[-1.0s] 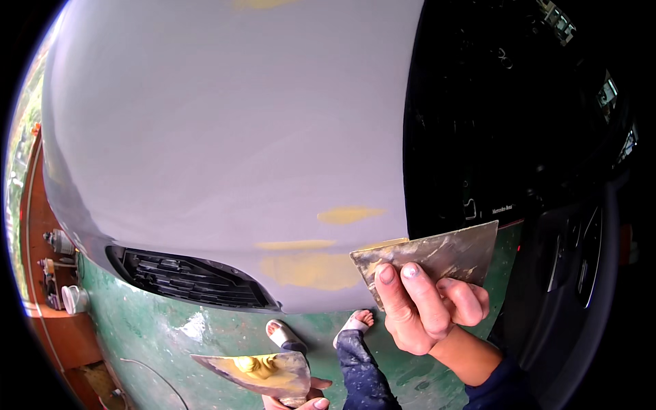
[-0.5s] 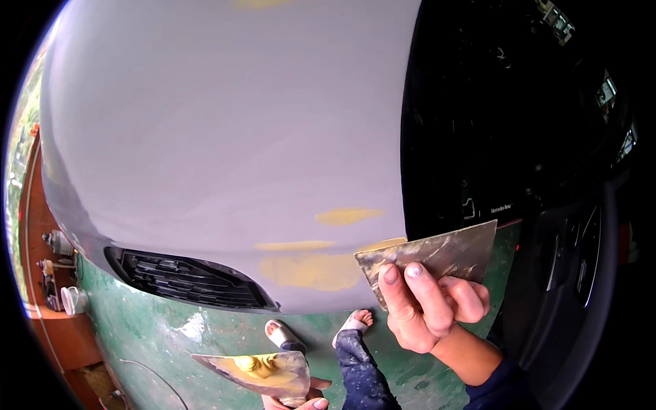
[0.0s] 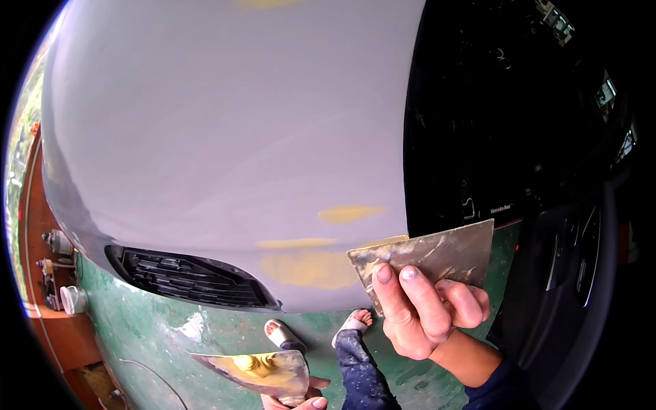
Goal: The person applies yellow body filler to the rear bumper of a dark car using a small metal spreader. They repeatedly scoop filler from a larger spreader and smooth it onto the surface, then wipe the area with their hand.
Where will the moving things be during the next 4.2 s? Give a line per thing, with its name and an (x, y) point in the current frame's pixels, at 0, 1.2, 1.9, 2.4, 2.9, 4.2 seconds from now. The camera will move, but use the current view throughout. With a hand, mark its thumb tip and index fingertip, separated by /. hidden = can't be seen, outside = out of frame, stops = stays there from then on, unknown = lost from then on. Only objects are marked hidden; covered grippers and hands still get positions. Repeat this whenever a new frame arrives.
small rectangular metal spreader: (423, 258) (427, 260) (395, 321) (406, 344) (400, 318) (439, 358)
large putty knife with yellow filler: (263, 372) (266, 377) (267, 385) (267, 387) (279, 390) (343, 376)
left hand: outside/(320, 392) outside/(322, 396) outside/(323, 399) outside/(323, 404) outside/(333, 407) outside/(362, 389)
right hand: (393, 278)/(385, 270) (395, 280)/(390, 272) (423, 326)/(429, 314) (433, 344)/(435, 335) (425, 325)/(436, 328) (448, 383)/(442, 364)

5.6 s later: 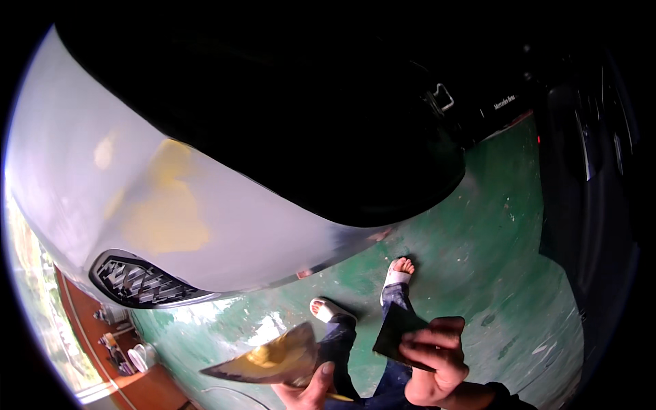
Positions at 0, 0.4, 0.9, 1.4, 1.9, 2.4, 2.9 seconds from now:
small rectangular metal spreader: (413, 338) (389, 264) (382, 256) (383, 272) (405, 265) (397, 248) (402, 283)
large putty knife with yellow filler: (273, 361) (244, 358) (238, 359) (235, 359) (241, 355) (238, 354) (228, 355)
left hand: (325, 376)/(322, 360) (301, 379)/(293, 364) (296, 383)/(288, 367) (293, 384)/(283, 368) (298, 379)/(292, 393) (298, 379)/(290, 380) (292, 383)/(288, 382)
right hand: (412, 363)/(404, 350) (364, 292)/(356, 277) (343, 291)/(349, 271) (370, 310)/(366, 292) (391, 293)/(391, 277) (381, 276)/(380, 259) (399, 306)/(402, 287)

